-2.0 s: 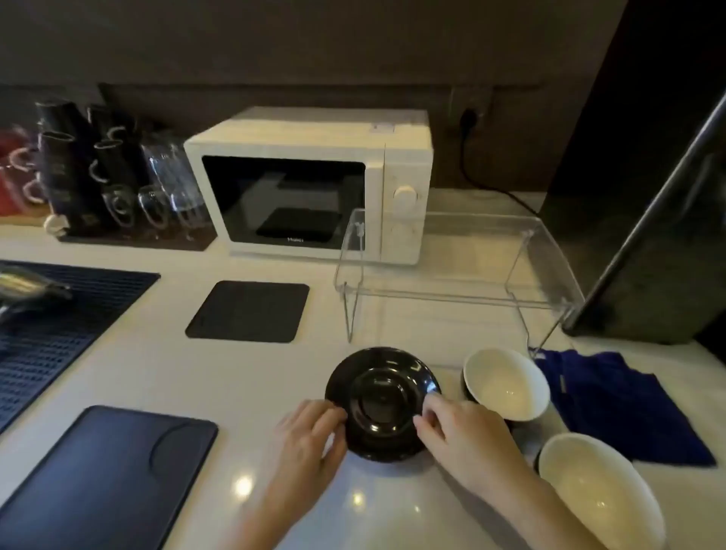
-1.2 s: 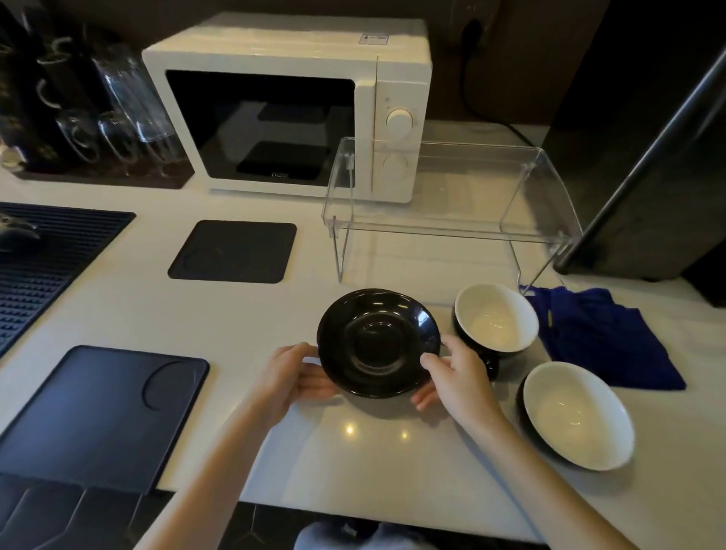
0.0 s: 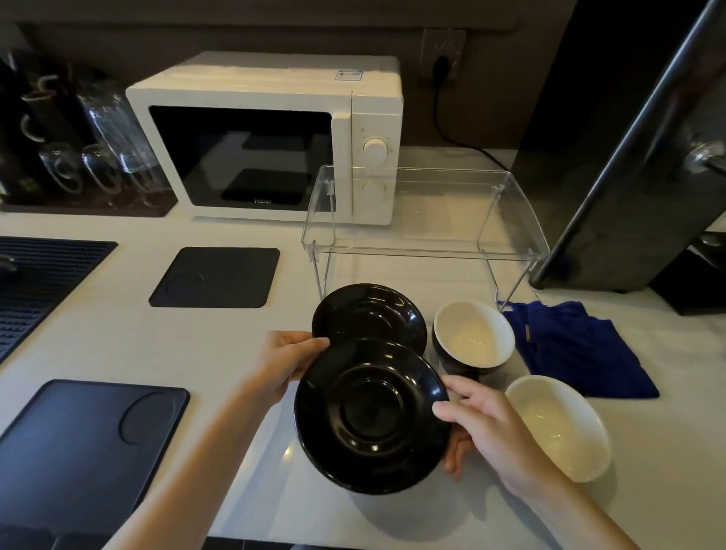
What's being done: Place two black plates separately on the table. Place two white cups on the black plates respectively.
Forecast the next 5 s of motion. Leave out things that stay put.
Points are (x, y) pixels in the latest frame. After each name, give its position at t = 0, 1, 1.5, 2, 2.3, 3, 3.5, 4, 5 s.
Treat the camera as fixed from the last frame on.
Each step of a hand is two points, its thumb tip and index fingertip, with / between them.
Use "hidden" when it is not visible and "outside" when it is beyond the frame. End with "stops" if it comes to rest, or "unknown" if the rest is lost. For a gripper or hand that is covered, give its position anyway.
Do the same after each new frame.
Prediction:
large black saucer: (372, 415) (372, 446) (374, 450) (374, 450) (374, 450) (374, 450) (374, 450) (374, 450) (380, 449)
large black cup with white interior: (559, 428) (559, 428) (559, 428) (558, 432) (556, 436) (401, 432) (374, 435) (373, 430) (380, 429)
small black cup with white interior: (473, 338) (473, 338) (473, 338) (471, 336) (479, 336) (383, 312) (366, 307) (368, 309) (369, 303)
left hand: (327, 343)/(334, 352) (333, 342)/(337, 348) (422, 352)/(428, 370) (469, 371)/(475, 390) (450, 356)/(459, 373) (351, 334)/(358, 351) (339, 331)/(345, 347) (345, 335)/(353, 351) (322, 470)/(328, 459)
right hand: (431, 405)/(411, 385) (427, 444)/(414, 423) (520, 388)/(505, 365) (558, 391)/(570, 406) (562, 390)/(586, 425) (419, 380)/(450, 419) (394, 390)/(423, 420) (395, 392)/(420, 411) (444, 440)/(437, 438)

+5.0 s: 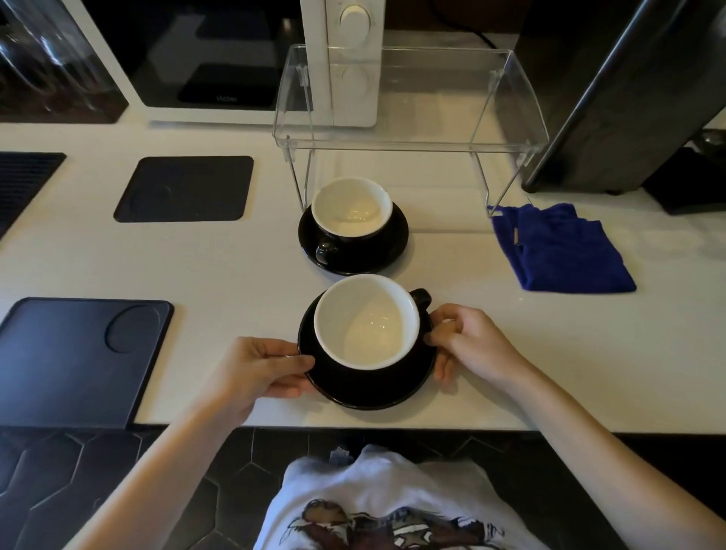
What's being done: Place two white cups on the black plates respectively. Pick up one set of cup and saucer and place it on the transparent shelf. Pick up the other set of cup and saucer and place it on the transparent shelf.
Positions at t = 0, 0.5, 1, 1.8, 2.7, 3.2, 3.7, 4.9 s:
large black saucer: (368, 346) (399, 236) (449, 58) (449, 105) (460, 85) (467, 77) stops
large black cup with white interior: (366, 324) (406, 192) outside (458, 66) (470, 49) (476, 43) stops
left hand: (312, 366)/(317, 356) (332, 246)/(339, 245) (382, 62)/(385, 71) (403, 104)/(401, 112) (444, 102)/(395, 96) (455, 96)/(410, 79) (368, 145)/(367, 132) (291, 253)/(298, 246)
right hand: (428, 337)/(423, 335) (474, 222)/(467, 221) (522, 46)/(513, 43) (503, 94)/(496, 96) (534, 105)/(523, 104) (534, 105)/(521, 105) (470, 158)/(458, 147) (404, 247)/(404, 238)

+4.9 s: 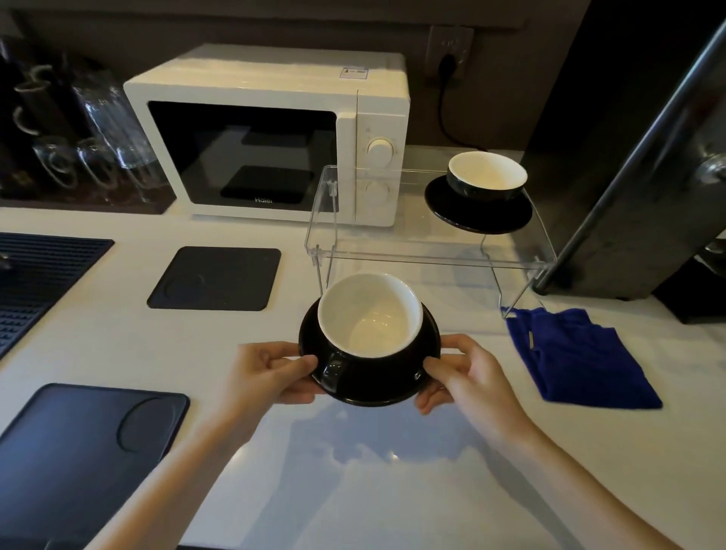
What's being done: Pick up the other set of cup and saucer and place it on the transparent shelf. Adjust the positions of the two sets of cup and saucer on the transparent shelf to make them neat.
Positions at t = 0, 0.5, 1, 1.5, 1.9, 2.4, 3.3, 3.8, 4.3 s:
small black saucer: (370, 350) (370, 227) (373, 222) (372, 215) (373, 217) (373, 205) (372, 195) stops
small black cup with white interior: (370, 322) (371, 191) (373, 194) (374, 190) (374, 190) (374, 180) (373, 171) stops
left hand: (314, 359)/(321, 354) (317, 233)/(324, 236) (332, 228)/(334, 232) (331, 226)/(320, 214) (377, 242)/(337, 226) (372, 229)/(339, 198) (334, 216)/(311, 191) (312, 236)/(330, 265) (315, 238)/(331, 270)
right hand: (424, 358)/(423, 349) (426, 230)/(418, 226) (418, 220)/(416, 220) (425, 228)/(429, 217) (416, 276)/(422, 254) (416, 273)/(418, 255) (420, 260)/(421, 248) (352, 222)/(371, 224) (363, 222)/(378, 230)

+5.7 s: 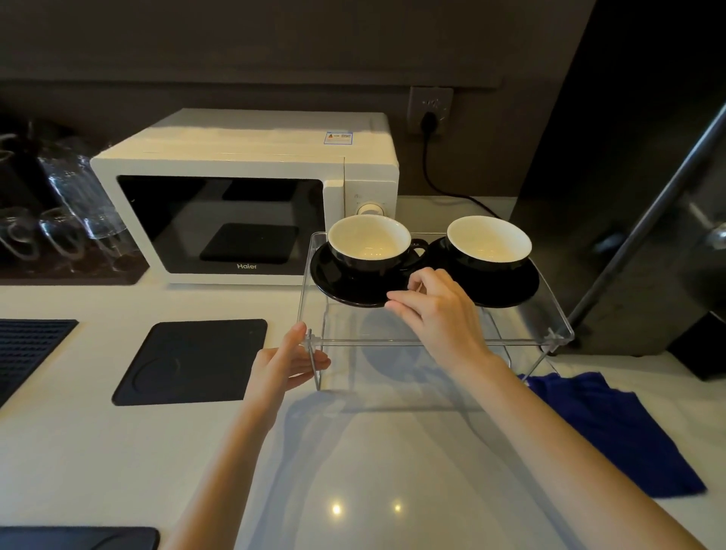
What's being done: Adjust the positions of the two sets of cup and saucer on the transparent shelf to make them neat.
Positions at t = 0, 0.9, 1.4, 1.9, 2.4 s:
left hand: (299, 324)/(326, 354) (307, 319)/(290, 309) (454, 336)/(429, 319) (450, 333)/(428, 325) (450, 338)/(426, 325)
right hand: (391, 307)/(392, 293) (422, 304)/(419, 278) (520, 309)/(515, 281) (504, 303)/(516, 280) (490, 308)/(512, 292)

